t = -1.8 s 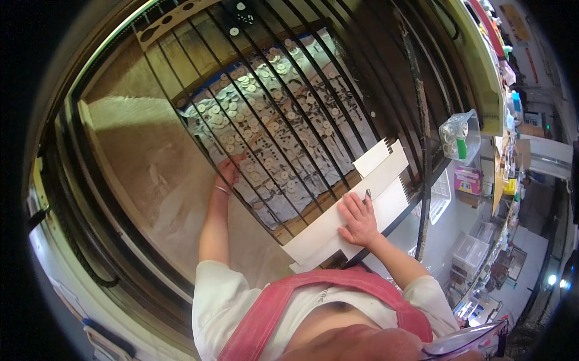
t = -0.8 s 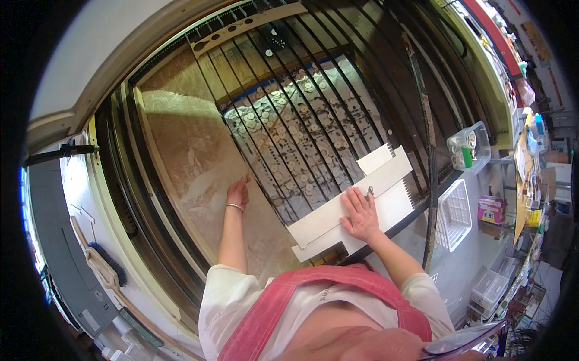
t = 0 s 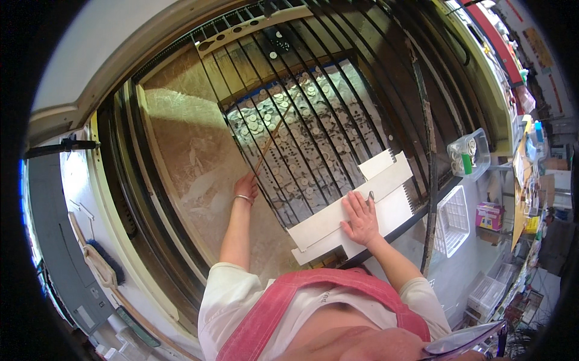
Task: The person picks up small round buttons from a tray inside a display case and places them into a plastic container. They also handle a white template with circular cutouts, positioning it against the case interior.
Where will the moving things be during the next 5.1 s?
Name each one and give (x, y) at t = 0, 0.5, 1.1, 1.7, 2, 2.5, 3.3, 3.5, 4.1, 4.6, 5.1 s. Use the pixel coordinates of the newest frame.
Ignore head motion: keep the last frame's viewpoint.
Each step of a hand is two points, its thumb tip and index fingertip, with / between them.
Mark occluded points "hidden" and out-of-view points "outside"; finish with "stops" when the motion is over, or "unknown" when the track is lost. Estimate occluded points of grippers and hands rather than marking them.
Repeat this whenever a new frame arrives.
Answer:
thin wooden stick: (270, 144) (276, 149) (281, 142) (283, 133) (280, 131) (270, 144) (274, 126) (272, 128) (265, 127) (251, 139) (267, 120)
left hand: (252, 171)/(258, 173) (258, 171)/(262, 171) (264, 165)/(270, 167) (264, 157)/(269, 161) (262, 152)/(269, 156) (246, 160)/(251, 166) (251, 144)/(249, 145) (247, 146)/(247, 145) (241, 149)/(240, 150) (222, 164)/(226, 166) (244, 141)/(243, 144)

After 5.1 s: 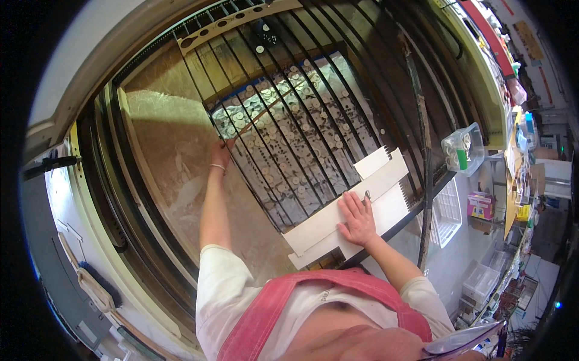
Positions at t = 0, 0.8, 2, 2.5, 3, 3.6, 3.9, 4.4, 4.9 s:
thin wooden stick: (256, 118) (265, 151) (247, 135) (283, 167) (307, 153) stops
left hand: (232, 141)/(231, 144) (230, 169)/(232, 170) (206, 162)/(207, 163) (261, 172)/(262, 177) (287, 136)/(287, 134) (303, 117)/(309, 107) (305, 107)/(309, 102) (311, 101)/(315, 96) (325, 105)/(329, 110)
right hand: (339, 224)/(341, 201) (340, 223)/(342, 200) (338, 225)/(341, 202) (339, 225)/(342, 201) (341, 233)/(345, 212) (347, 247)/(355, 230) (349, 249)/(355, 230) (351, 250)/(356, 227) (357, 254)/(366, 234)

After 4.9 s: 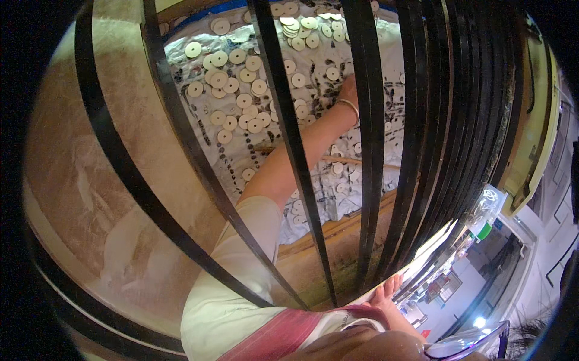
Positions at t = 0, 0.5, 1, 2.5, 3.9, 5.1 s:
bunch of cut wooden rings: hidden hidden (241, 111) (237, 350) hidden hidden
left hand: (375, 83)/(376, 91) (360, 106)/(366, 97) (239, 106)/(242, 96) (227, 352)/(230, 352) (225, 121)/(217, 113) (230, 94)/(227, 92)
right hand: (357, 305)/(372, 286) (358, 299)/(374, 278) (361, 289)/(377, 269) (359, 282)/(378, 270) (358, 285)/(374, 266) (356, 286)/(373, 266)

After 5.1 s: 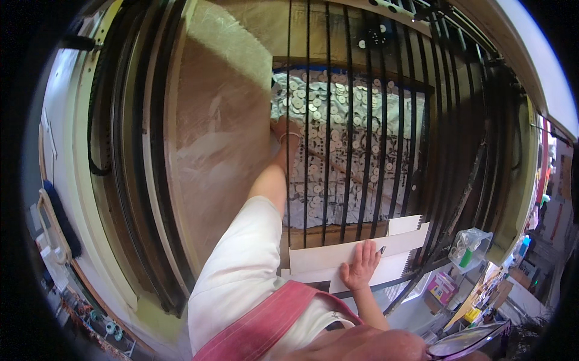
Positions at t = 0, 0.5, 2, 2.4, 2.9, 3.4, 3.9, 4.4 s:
bunch of cut wooden rings: hidden (289, 97) hidden (271, 155) (270, 188) (239, 230) (276, 306) (260, 280)
left hand: (291, 121)/(289, 119) (286, 84)/(291, 87) (286, 105)/(286, 100) (272, 152)/(275, 150) (267, 184)/(269, 178) (239, 219)/(246, 215) (279, 295)/(297, 295) (263, 272)/(269, 269)
right hand: (343, 262)/(359, 244) (345, 263)/(360, 245) (346, 265)/(362, 246) (346, 263)/(363, 243) (344, 260)/(359, 241) (341, 252)/(357, 235) (338, 253)/(356, 236) (336, 248)/(355, 232)

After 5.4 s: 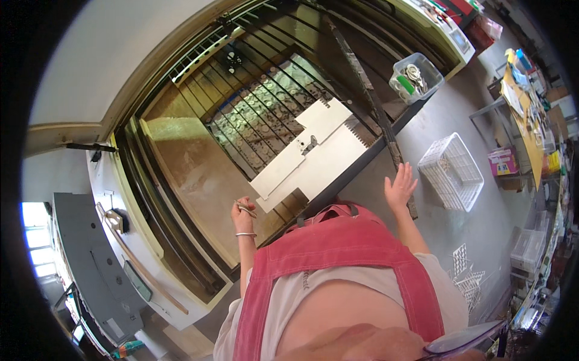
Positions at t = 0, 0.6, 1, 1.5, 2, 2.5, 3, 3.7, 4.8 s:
bunch of cut wooden rings: (246, 210) (261, 195) (292, 167) (304, 168) (305, 158) (257, 187) (264, 248) (273, 232) (279, 237)
long dark metal bar: (373, 97) (372, 81) (376, 76) (376, 79) (365, 68) stops
left hand: (243, 198)/(247, 198) (259, 183)/(263, 185) (290, 154)/(292, 157) (301, 156)/(304, 160) (302, 148)/(304, 152) (252, 178)/(254, 178) (262, 248)/(263, 243) (273, 230)/(274, 227) (277, 236)/(280, 232)
right hand: (387, 180)/(402, 164) (392, 175)/(400, 171) (411, 169)/(415, 161) (417, 164)/(420, 157) (440, 123)/(439, 124) (468, 52)/(474, 51) (461, 49)/(463, 51) stops

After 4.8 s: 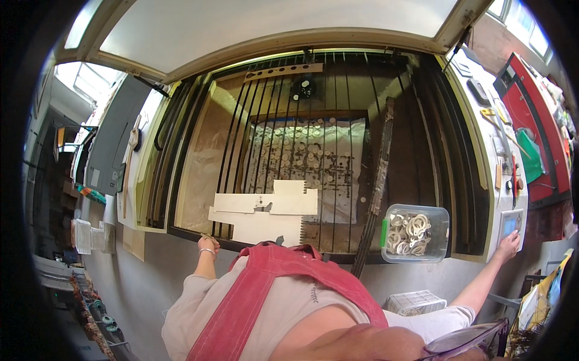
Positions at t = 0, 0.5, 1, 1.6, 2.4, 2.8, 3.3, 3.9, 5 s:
bunch of cut wooden rings: (209, 239) (208, 239) hidden hidden (202, 232) (219, 175) (251, 124) (282, 90) (265, 150)
white template strip with circular cutouts: (283, 70) (283, 70) (283, 70) (283, 70) (283, 70) (283, 70) (283, 70) (281, 73) (269, 127)
left hand: (209, 238)/(213, 237) (208, 238)/(211, 237) (211, 226)/(214, 228) (235, 206)/(236, 210) (202, 229)/(204, 229) (217, 166)/(220, 166) (251, 118)/(253, 117) (279, 88)/(279, 84) (266, 144)/(264, 142)
right hand: (515, 231)/(518, 234) (515, 229)/(517, 233) (507, 235)/(511, 237) (507, 220)/(514, 221) (514, 212)/(524, 214) (343, 208)/(353, 191) (284, 227)/(294, 211) (285, 237)/(296, 221) (285, 228)/(295, 212)

